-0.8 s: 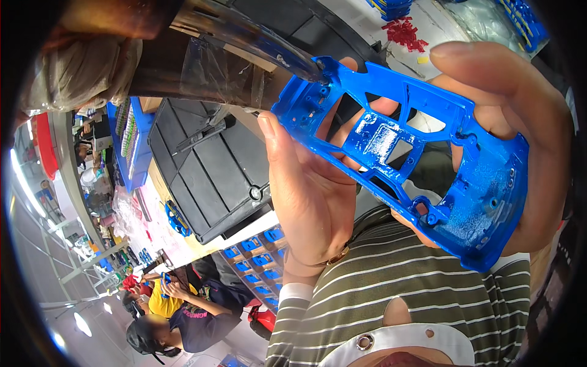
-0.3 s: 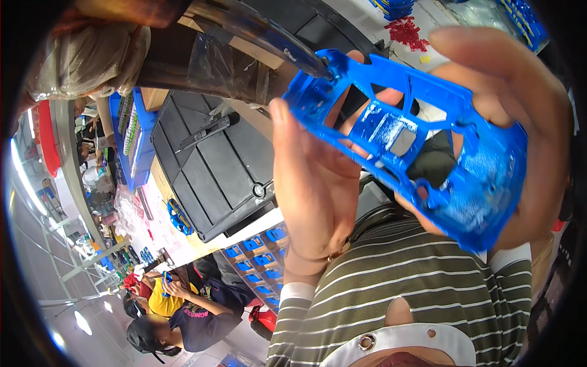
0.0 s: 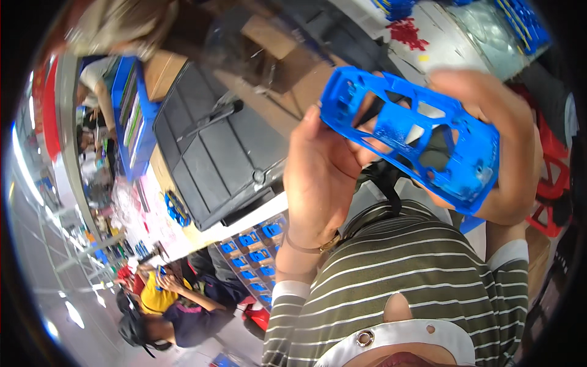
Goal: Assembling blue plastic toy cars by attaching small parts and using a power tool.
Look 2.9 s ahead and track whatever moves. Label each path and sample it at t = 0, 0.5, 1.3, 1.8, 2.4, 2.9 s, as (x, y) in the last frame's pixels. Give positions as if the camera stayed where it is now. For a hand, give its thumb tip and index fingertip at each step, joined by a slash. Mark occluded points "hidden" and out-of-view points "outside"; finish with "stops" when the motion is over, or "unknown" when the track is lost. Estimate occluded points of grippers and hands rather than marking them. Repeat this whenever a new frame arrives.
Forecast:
blue toy car shell: (410, 138) (277, 229) (171, 234) stops
blue toy car shell: hidden hidden (522, 26) (527, 25) (386, 202) (392, 195)
left hand: (297, 104)/(359, 82) (226, 258)/(242, 222) (171, 236)/(167, 237) (296, 267)/(286, 229) (417, 209)/(407, 175) (425, 212)/(420, 167)
right hand: (431, 175)/(436, 88) (416, 250)/(418, 253) unknown

